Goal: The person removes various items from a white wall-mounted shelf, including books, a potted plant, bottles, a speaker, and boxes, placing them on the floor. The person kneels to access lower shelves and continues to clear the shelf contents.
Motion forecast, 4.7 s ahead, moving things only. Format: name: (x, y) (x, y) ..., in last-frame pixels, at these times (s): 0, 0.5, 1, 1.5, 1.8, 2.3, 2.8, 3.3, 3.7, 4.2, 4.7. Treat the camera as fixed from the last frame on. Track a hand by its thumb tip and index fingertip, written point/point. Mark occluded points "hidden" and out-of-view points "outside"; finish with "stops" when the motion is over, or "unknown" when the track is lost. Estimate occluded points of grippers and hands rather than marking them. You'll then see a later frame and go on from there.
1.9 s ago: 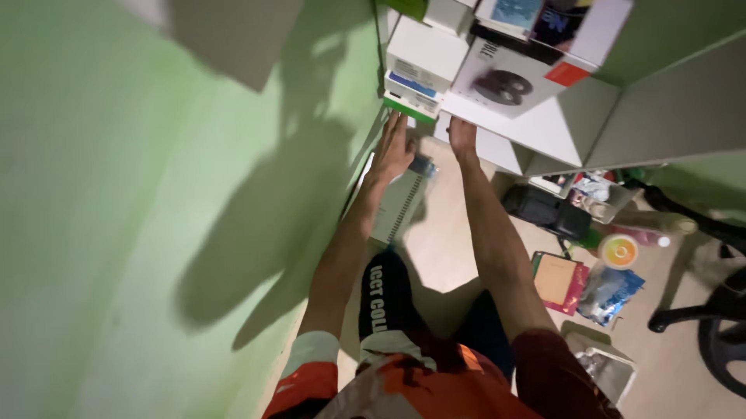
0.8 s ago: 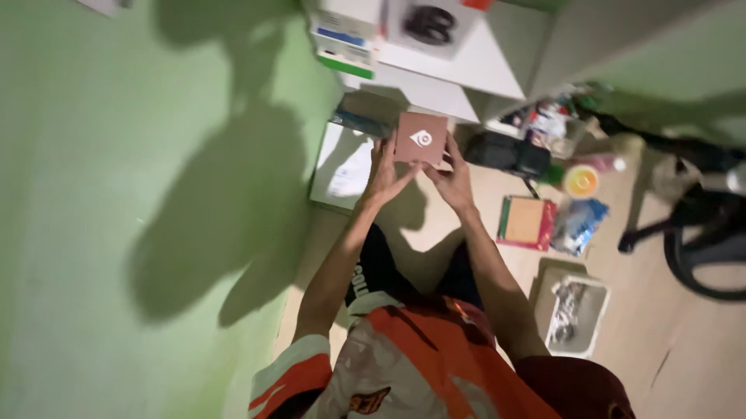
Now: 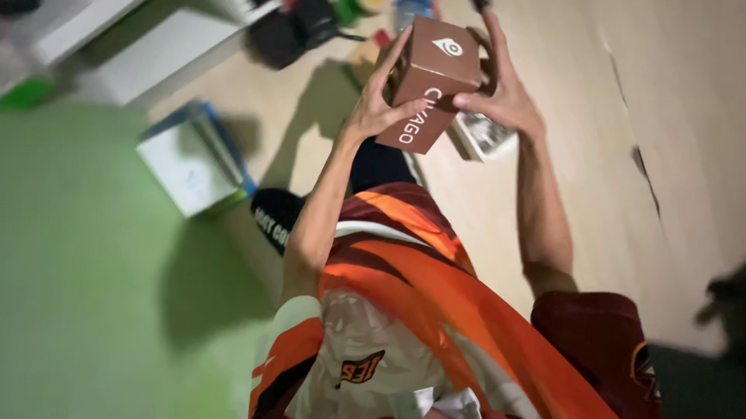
brown CIVAGO box: (429, 81) (473, 65) (432, 87) (455, 70) (449, 78) stops
white plastic tub of coins: (487, 135) (487, 135) (487, 135) (487, 135) (487, 135) (508, 101) (518, 96) stops
black box with picture cards on top: outside outside outside outside outside outside outside outside outside outside (36, 78)
left hand: (427, 109)/(404, 28) (445, 86)/(428, 20) (396, 96)/(375, 44) (365, 108)/(337, 60) (363, 107)/(336, 60) (406, 107)/(399, 69) (429, 101)/(430, 68) (197, 61)/(159, 26) outside outside (68, 118)/(76, 106)
right hand: (448, 110)/(481, 16) (468, 95)/(520, 29) (421, 115)/(444, 71) (439, 95)/(467, 56) (429, 105)/(467, 67) (478, 150)/(485, 147) (499, 142)/(508, 130) (267, 14)/(260, 2) outside outside (60, 92)/(50, 8)

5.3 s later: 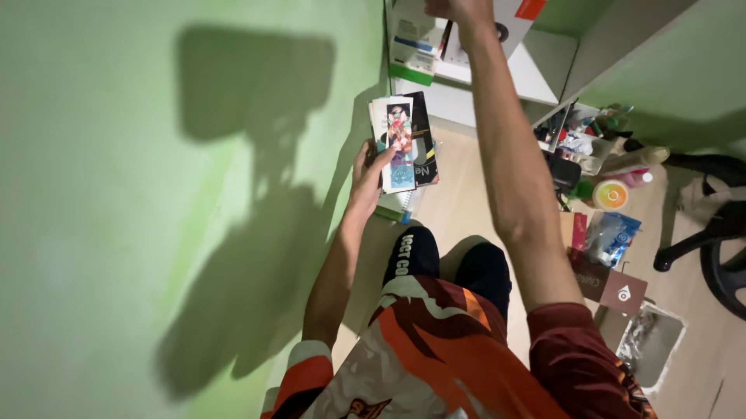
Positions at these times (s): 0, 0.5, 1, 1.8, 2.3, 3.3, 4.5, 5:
black box with picture cards on top: (403, 142) (403, 142) (375, 154) (404, 171) (467, 197) (594, 300) (584, 357) (556, 343)
lime green box: hidden hidden hidden (458, 183) (516, 219) (593, 351) (603, 312) (603, 312)
left hand: (392, 151)/(391, 140) (390, 153)/(389, 143) (364, 168)/(362, 149) (398, 184)/(390, 164) (460, 203)/(446, 184) (571, 292)/(573, 266) (567, 351)/(577, 324) (544, 313)/(549, 300)

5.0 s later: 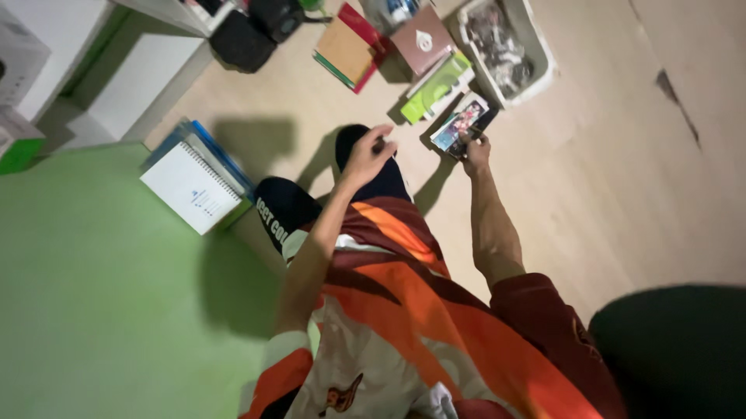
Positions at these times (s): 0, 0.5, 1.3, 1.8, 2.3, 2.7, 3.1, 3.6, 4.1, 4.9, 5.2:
black box with picture cards on top: (460, 126) (459, 111) (319, 177) stops
white Pebble speaker box: (20, 58) (20, 58) outside outside outside (151, 119) (255, 71) (228, 65) (165, 96) stops
left hand: (396, 142)/(393, 123) (406, 131)/(410, 112) (102, 99)/(78, 68) outside outside (155, 104)/(160, 99) (280, 94)/(278, 80) (275, 88)/(263, 69) (225, 84)/(196, 78) (13, 150)/(16, 148) outside
right hand: (461, 128)/(473, 124) (461, 112)/(459, 120) (153, 61)/(137, 50) unknown

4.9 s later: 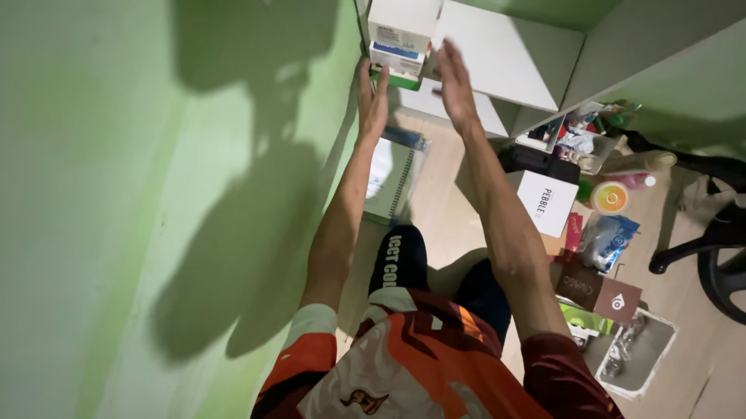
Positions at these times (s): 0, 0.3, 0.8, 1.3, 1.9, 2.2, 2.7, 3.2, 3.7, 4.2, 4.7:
stack of white boxes with Orico box: (403, 20) (403, 20) (414, 25) (424, 38) (478, 97) (542, 188) (565, 202) (558, 200) (558, 199) (570, 210) (570, 210)
phone box stack with red Redmi 14C box: (396, 65) (396, 65) (396, 65) (396, 65) (396, 65) (396, 65) (396, 65) (396, 65) (396, 65) (396, 65) (414, 49)
left hand: (384, 69)/(368, 56) (387, 59)/(369, 44) (394, 49)/(383, 32) outside (441, 102)/(438, 68) (509, 186)/(508, 167) (540, 195)/(528, 176) (534, 186)/(527, 172) (536, 188)/(531, 169) (408, 102)/(380, 83) (395, 82)/(386, 68)
right hand: (445, 49)/(450, 36) outside outside outside/(452, 6) (519, 93)/(512, 72) (568, 201)/(570, 178) (588, 213)/(569, 200) (589, 211)/(585, 188) (594, 207)/(580, 189) (531, 135)/(533, 117) (437, 53)/(446, 52)

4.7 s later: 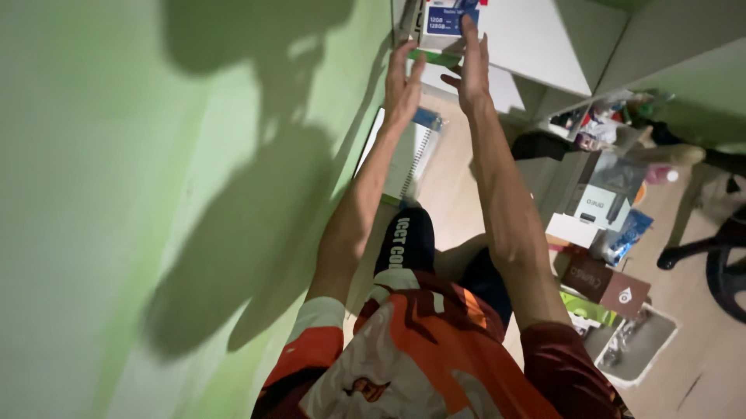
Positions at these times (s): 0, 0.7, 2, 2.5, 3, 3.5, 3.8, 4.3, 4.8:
white plastic tub of coins: (636, 345) (636, 345) (636, 345) (636, 345) (636, 345) (636, 345) (620, 341) (659, 366) (737, 373)
phone box stack with red Redmi 14C box: (448, 23) (470, 182) (479, 194) stops
left hand: (421, 59)/(412, 43) (468, 192)/(447, 156) (476, 199)/(465, 165) (487, 221)/(491, 215) (547, 289)/(551, 284) (642, 326)/(649, 328) (620, 317)/(625, 312) (652, 337)/(650, 322) (678, 327)/(685, 260)
right hand: (471, 29)/(477, 29) (476, 215)/(477, 200) (478, 220)/(494, 218) (487, 261)/(488, 249) (558, 343)/(561, 333) (605, 371)/(610, 393) (597, 360)/(598, 368) (634, 396)/(642, 396) outside

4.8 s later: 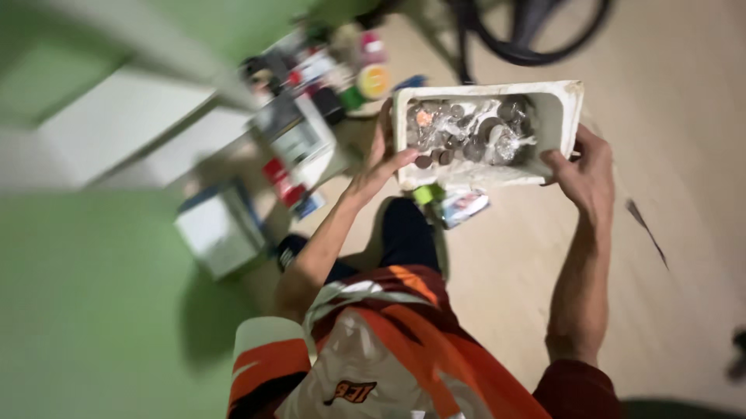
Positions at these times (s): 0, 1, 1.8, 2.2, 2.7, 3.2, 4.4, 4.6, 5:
brown CIVAGO box: (438, 142) (438, 142) (438, 142) (438, 142) (438, 142) (438, 142) (455, 133) (448, 133) (403, 168)
white plastic tub of coins: (485, 134) (218, 164) (230, 137) (235, 139) (220, 131) (206, 126) stops
left hand: (414, 153)/(384, 101) (200, 196)/(189, 193) (210, 155)/(206, 153) (223, 164)/(225, 166) (197, 155)/(210, 152) (218, 158)/(221, 156) (416, 206)/(420, 193) (410, 201)/(411, 173) (401, 212)/(367, 154)
right hand: (549, 154)/(550, 130) (259, 149)/(256, 138) (260, 116)/(266, 105) (271, 130)/(277, 124) (259, 107)/(251, 102) (244, 141)/(236, 139) (443, 152)/(470, 119) (460, 127)/(471, 119) (430, 158)/(445, 134)

